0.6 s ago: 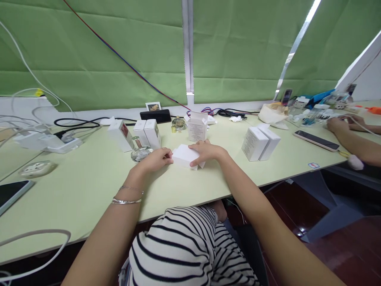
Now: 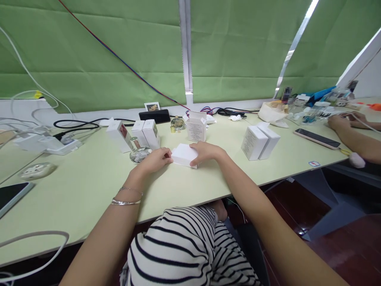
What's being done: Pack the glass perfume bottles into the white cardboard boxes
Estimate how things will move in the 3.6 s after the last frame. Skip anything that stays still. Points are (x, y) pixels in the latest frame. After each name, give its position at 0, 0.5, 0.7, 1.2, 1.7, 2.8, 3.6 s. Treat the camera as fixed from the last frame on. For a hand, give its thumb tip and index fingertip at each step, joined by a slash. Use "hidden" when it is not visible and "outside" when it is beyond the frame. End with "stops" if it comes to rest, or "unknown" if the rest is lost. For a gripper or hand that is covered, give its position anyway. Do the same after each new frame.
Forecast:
white folding cardboard insert: (184, 155) (185, 154) (185, 154) (185, 154) (184, 153) (170, 130) (162, 128)
left hand: (173, 159)/(171, 160) (173, 160)/(170, 160) (173, 160)/(170, 161) (172, 160)/(170, 160) (173, 160)/(171, 158) (178, 145)/(175, 134) (169, 138)/(163, 128)
right hand: (191, 167)/(189, 152) (195, 169)/(190, 147) (196, 169)/(191, 147) (192, 166)/(190, 149) (194, 165)/(190, 147) (178, 146)/(177, 135) (192, 141)/(187, 133)

